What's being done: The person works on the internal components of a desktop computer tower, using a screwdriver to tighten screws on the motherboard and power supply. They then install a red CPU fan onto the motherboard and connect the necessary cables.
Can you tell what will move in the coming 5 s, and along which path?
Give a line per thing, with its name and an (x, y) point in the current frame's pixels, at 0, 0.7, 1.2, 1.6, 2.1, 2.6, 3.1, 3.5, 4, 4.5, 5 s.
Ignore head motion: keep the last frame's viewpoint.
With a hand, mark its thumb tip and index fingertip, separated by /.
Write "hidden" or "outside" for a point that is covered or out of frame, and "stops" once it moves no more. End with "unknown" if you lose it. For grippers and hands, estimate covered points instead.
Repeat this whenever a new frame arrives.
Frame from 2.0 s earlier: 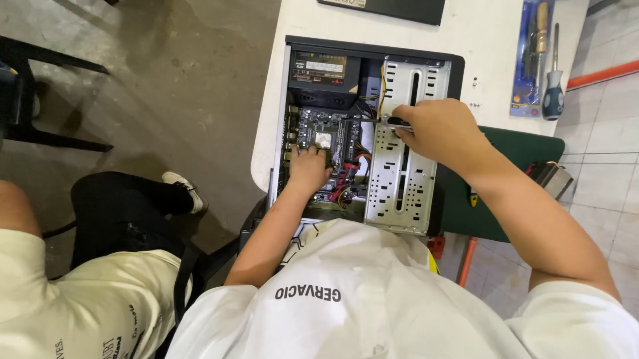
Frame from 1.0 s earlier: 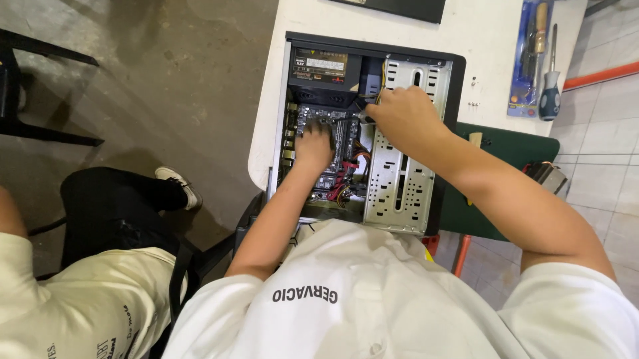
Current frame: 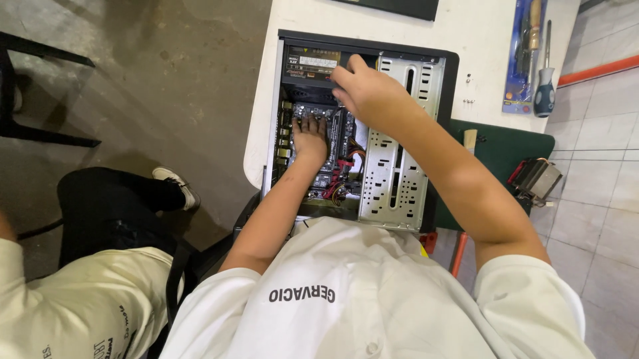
long screwdriver with dark translucent handle: (341, 100) (344, 107) (344, 105) (341, 107) (343, 109) (343, 105) (343, 107) (339, 105) (339, 107) (338, 113) (346, 108)
left hand: (321, 151)/(323, 118) (318, 152)/(325, 119) (319, 153)/(325, 120) (319, 154)/(324, 121) (319, 154)/(323, 121) (321, 152)/(326, 121) (320, 139)/(324, 124) (322, 143)/(324, 123) (321, 142)/(323, 122) (323, 139)/(325, 119) (323, 136)/(326, 118)
right hand: (336, 93)/(339, 81) (384, 104)/(352, 112) (332, 95)/(369, 89) (332, 101)/(363, 79) (344, 88)/(355, 95) (330, 95)/(351, 98) (345, 112)/(341, 83) (343, 107)/(332, 76) (337, 104)/(322, 78) (326, 110)/(314, 102) (344, 102)/(354, 84)

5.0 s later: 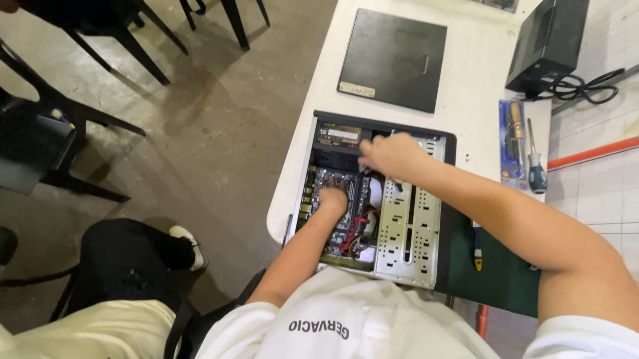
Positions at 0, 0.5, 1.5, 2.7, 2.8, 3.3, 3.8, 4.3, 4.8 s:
left hand: (339, 197)/(342, 183) (345, 200)/(341, 183) (341, 192)/(341, 182) (340, 199)/(341, 185) (340, 198)/(341, 185) (341, 202)/(341, 185) (351, 184)/(350, 157) (356, 172)/(356, 154) (359, 169)/(354, 170)
right hand: (362, 162)/(370, 149) (356, 158)/(371, 149) (353, 167)/(368, 146) (384, 163)/(368, 153) (389, 160)/(380, 151) (357, 178)/(350, 173) (354, 170)/(352, 145) (384, 170)/(352, 158) (360, 156)/(383, 144)

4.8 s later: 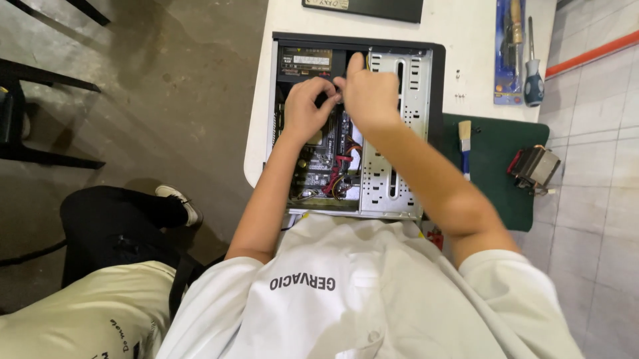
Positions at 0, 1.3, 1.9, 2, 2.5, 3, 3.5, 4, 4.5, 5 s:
long screwdriver with dark translucent handle: (339, 96) (325, 94) (457, 99) (546, 126) (531, 245) (566, 190) (496, 134) (444, 130) (457, 134) (452, 129)
small metal screw: hidden hidden hidden hidden hidden hidden (430, 67) (343, 65) (346, 86) (340, 100)
left hand: (337, 96)/(330, 99) (327, 103)/(329, 87) (425, 80)/(433, 44) (452, 39)/(463, 28) (460, 94)/(458, 89) (532, 79)/(530, 77) (415, 54)/(413, 52) (337, 63)/(337, 59) (341, 88)/(344, 80) (333, 99)/(337, 99)
right hand: (337, 81)/(363, 62) (327, 99)/(318, 87) (517, 107)/(533, 72) (636, 148)/(633, 122) (562, 271)/(558, 263) (608, 223)/(599, 214) (552, 158)/(546, 149) (496, 149)/(494, 138) (518, 150)/(516, 139) (510, 140)/(517, 131)

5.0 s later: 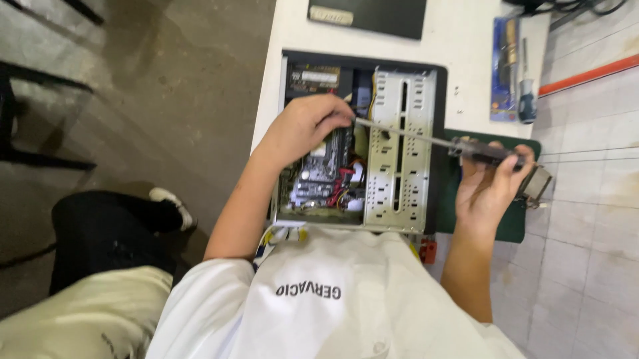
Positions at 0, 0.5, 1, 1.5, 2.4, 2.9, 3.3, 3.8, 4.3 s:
long screwdriver with dark translucent handle: (456, 147) (437, 134) (366, 109) (345, 106) (329, 112) (320, 109) (323, 101) (315, 106) (318, 105)
small metal screw: (354, 120) (328, 110) (317, 113) hidden hidden hidden hidden hidden hidden
left hand: (348, 119)/(351, 118) (336, 125)/(320, 82) (328, 162)/(320, 141) (323, 162)/(321, 146) (320, 161)/(319, 146) (321, 160)/(319, 148) (329, 136)/(309, 109) (316, 120)/(317, 99) (324, 114)/(317, 88)
right hand: (512, 160)/(517, 152) (487, 143)/(501, 135) (392, 107)/(409, 90) (360, 103)/(366, 87) (340, 112)/(338, 95) (322, 117)/(318, 93) (305, 103)/(336, 98) (324, 102)/(319, 90) (326, 111)/(300, 83)

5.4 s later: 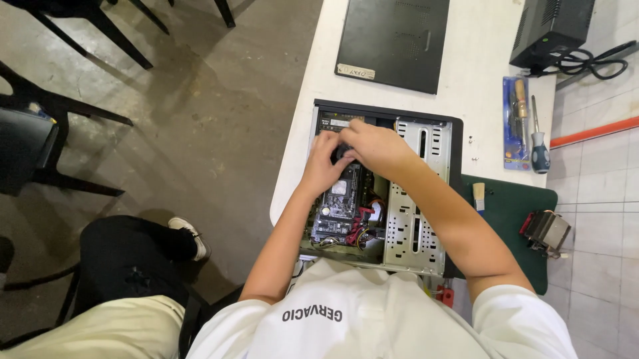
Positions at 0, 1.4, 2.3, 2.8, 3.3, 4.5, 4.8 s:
long screwdriver with dark translucent handle: (342, 150) (340, 145) (347, 140) (347, 146) (343, 150) (344, 149) (387, 156)
left hand: (352, 160)/(349, 140) (346, 152)/(335, 136) (351, 156)/(349, 140) (353, 155)/(349, 139) (347, 155)/(341, 139) (354, 158)/(352, 142) (396, 173)/(404, 126)
right hand: (348, 156)/(344, 138) (344, 156)/(338, 137) (338, 140)/(358, 137) (348, 156)/(352, 142) (351, 164)/(341, 142) (350, 155)/(345, 138) (404, 165)/(403, 137)

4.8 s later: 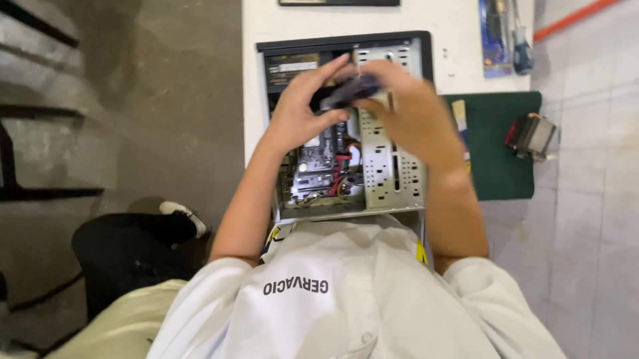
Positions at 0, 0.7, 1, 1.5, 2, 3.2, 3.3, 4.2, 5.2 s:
long screwdriver with dark translucent handle: (337, 98) (526, 228) (535, 222) (510, 124) (347, 125) (338, 113) (344, 109) (366, 97) (409, 94)
small black plastic bracket: hidden hidden hidden (396, 81) (323, 146) (323, 146) (323, 141) (341, 133) (371, 139)
left hand: (350, 116)/(348, 57) (478, 108)/(473, 92) (472, 88)/(473, 89) (387, 89)/(385, 76) (313, 152)/(308, 139) (315, 140)/(328, 125) (305, 133)/(316, 110) (304, 144)/(307, 138) (278, 132)/(283, 125)
right hand: (359, 104)/(351, 70) (521, 257)/(521, 245) (519, 246)/(524, 220) (477, 146)/(482, 140) (333, 153)/(343, 146) (322, 142)/(328, 130) (323, 139)/(330, 125) (346, 124)/(349, 115) (381, 122)/(389, 109)

